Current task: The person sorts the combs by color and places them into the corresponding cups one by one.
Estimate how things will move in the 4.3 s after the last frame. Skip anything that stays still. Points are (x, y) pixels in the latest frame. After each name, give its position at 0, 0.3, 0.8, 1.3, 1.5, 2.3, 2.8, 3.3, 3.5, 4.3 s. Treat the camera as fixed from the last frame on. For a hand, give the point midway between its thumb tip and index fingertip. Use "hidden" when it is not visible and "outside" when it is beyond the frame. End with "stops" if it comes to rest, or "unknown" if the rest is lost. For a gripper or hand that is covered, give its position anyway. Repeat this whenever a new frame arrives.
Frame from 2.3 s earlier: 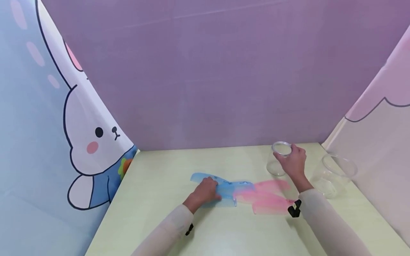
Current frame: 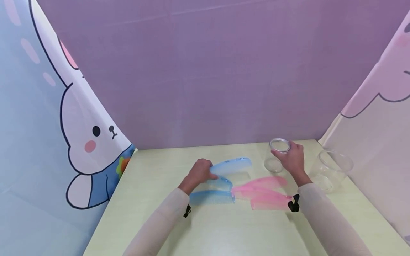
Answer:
blue comb: (229, 166) (232, 157) (242, 149) (251, 146) (253, 146) (262, 143) (269, 143) (270, 143) (273, 144) (277, 147)
left hand: (214, 173) (218, 164) (228, 155) (237, 152) (238, 150) (248, 144) (258, 138) (260, 141) (264, 137) (266, 143)

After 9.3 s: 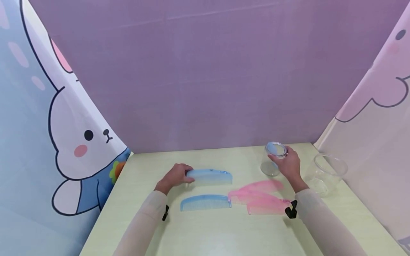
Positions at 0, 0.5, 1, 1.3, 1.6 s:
blue comb: (209, 176) (216, 170) (226, 165) (229, 162) (236, 157)
left hand: (192, 178) (200, 170) (209, 166) (212, 166) (218, 163)

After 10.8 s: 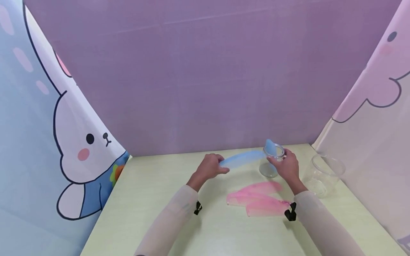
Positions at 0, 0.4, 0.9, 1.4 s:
blue comb: (242, 159) (248, 154) (250, 153) (255, 149)
left hand: (225, 166) (232, 161) (233, 159) (237, 153)

